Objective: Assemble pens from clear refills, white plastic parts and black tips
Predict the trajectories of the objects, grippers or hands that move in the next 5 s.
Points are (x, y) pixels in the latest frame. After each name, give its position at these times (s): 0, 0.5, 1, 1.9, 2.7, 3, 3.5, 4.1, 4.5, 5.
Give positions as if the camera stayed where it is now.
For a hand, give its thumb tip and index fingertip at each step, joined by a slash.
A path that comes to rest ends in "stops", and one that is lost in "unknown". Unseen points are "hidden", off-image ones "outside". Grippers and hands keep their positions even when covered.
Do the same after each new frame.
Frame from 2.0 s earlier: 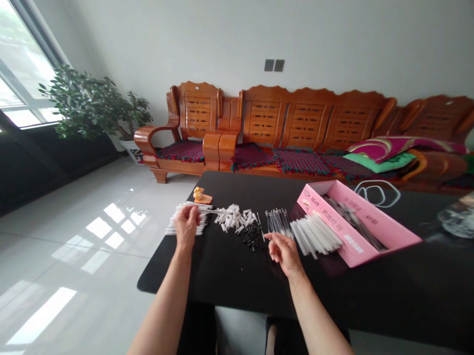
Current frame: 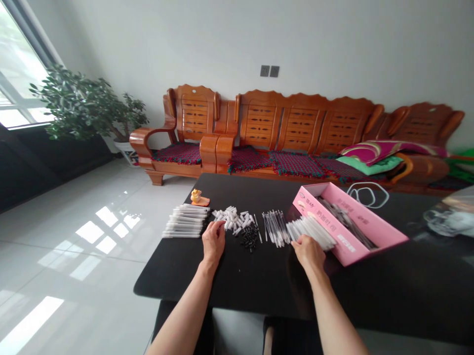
translucent white pen barrel: (294, 234) (279, 231) (276, 234) (276, 236) (276, 235) (276, 235) (277, 235) (286, 235) stops
left hand: (223, 225)/(227, 223) (228, 227)/(232, 227) (237, 238)/(239, 238) (234, 239)/(237, 236) (232, 234)/(234, 233) (233, 237)/(237, 236) (241, 243)/(243, 242) (266, 242)/(261, 239) (259, 237)/(258, 240) (244, 228)/(245, 231)
right hand: (295, 241)/(296, 245) (274, 235)/(274, 236) (268, 237)/(268, 237) (269, 236)/(270, 236) (269, 236)/(270, 236) (270, 236)/(270, 236) (270, 236)/(270, 236) (281, 234)/(282, 234) stops

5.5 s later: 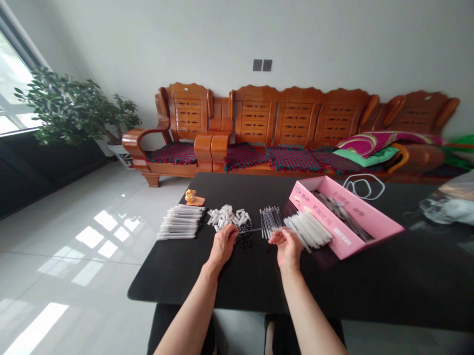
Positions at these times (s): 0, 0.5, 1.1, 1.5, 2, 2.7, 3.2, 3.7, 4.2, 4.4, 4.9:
translucent white pen barrel: (282, 230) (280, 230) (276, 232) (274, 233) (272, 231) (269, 232) stops
left hand: (237, 232)/(239, 235) (238, 232)/(241, 236) (236, 230)/(238, 230) (251, 247)/(255, 245) (251, 237)/(250, 236) (253, 239)/(250, 238) (254, 239)/(250, 239) (253, 240)/(250, 239) (251, 236)/(249, 243) (252, 238)/(250, 235) (251, 236)/(249, 237)
right hand: (283, 230)/(281, 229) (280, 229)/(279, 229) (277, 233)/(274, 230) (272, 234)/(269, 231) (270, 233)/(268, 230) (266, 234)/(264, 232) stops

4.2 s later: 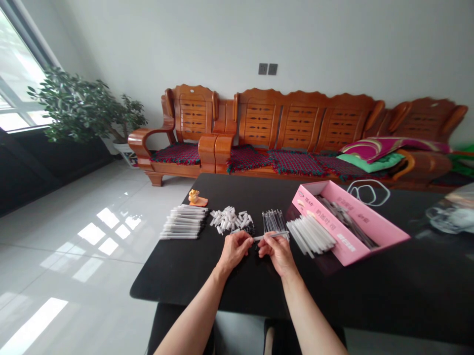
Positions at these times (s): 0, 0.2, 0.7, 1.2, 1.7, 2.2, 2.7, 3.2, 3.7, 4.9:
translucent white pen barrel: (270, 236) (270, 236) (270, 236) (270, 235) (271, 236) (271, 236) (272, 235) (273, 234) (267, 237) (255, 240)
small black pen tip: (253, 240) (253, 240) (254, 240) (253, 239) (253, 240) (254, 241) (255, 242) (258, 244) (270, 216) (241, 229)
white plastic pen cap: hidden hidden hidden hidden hidden hidden hidden hidden (218, 227) (236, 225)
left hand: (254, 239)/(252, 245) (255, 240)/(252, 237) (254, 238)/(252, 240) (252, 237)/(252, 241) (253, 238)/(252, 245) (253, 241)/(253, 245) (255, 241)/(254, 246) (257, 244)/(257, 245) (220, 229)/(217, 229) (233, 223)/(235, 221)
right hand: (266, 236)/(265, 237) (267, 235)/(265, 237) (267, 236)/(265, 237) (266, 236)/(265, 236) (267, 236)/(265, 236) (266, 236)/(265, 237) (267, 235)/(266, 237) (270, 235)/(268, 237) (266, 238)/(263, 239) (259, 242)/(251, 243)

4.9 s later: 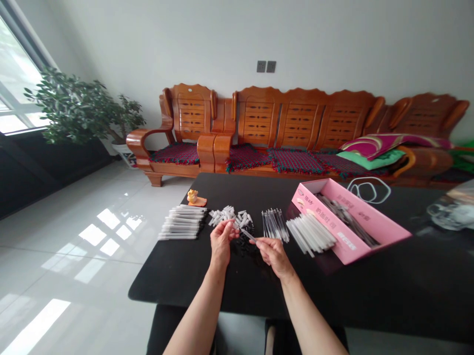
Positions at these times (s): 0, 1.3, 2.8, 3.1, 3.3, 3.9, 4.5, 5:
white plastic pen cap: (235, 225) (244, 229) hidden hidden hidden hidden hidden hidden
translucent white pen barrel: hidden hidden hidden hidden (303, 238) (292, 235) (290, 234) (287, 235)
left hand: (232, 223)/(233, 221) (243, 227)/(246, 223) (223, 223)/(224, 219) (222, 223)/(224, 219) (222, 223)/(225, 219) (221, 223)/(225, 220) (265, 231)/(263, 228) (260, 229)/(259, 229)
right hand: (258, 242)/(250, 242) (259, 239)/(254, 248) (268, 236)/(262, 235) unknown

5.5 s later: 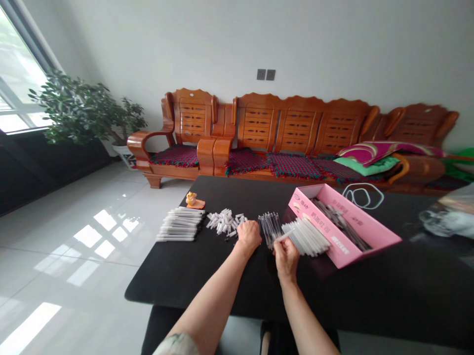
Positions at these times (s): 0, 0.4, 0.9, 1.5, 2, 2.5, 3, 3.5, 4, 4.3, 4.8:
translucent white pen barrel: (284, 237) (284, 237) (284, 236) (279, 234) (277, 232) (271, 235) (274, 238) (272, 238) (270, 238) (268, 238) (263, 238)
thin clear ink refill: hidden (261, 228) (255, 224) (244, 235) (252, 241) (253, 242) hidden hidden hidden hidden hidden
small black pen tip: hidden hidden hidden hidden hidden hidden hidden hidden (227, 238) (236, 240) (246, 244)
left hand: (255, 235)/(255, 232) (255, 235)/(255, 232) (247, 233)/(248, 233) (235, 249)/(241, 248) (234, 253)/(240, 253) (243, 248)/(245, 246) (224, 223)/(226, 225) (222, 237)/(226, 237) (227, 240)/(229, 239) (236, 239)/(236, 239) (247, 244)/(246, 244)
right hand: (276, 241)/(276, 244) (276, 241)/(276, 244) (276, 240)/(276, 243) (276, 233)/(274, 232) (274, 232)/(273, 231) (267, 236)/(265, 235) (275, 241)/(273, 237) (269, 240)/(267, 237) (267, 240)/(265, 237) (265, 239)/(264, 236) (259, 240)/(258, 238)

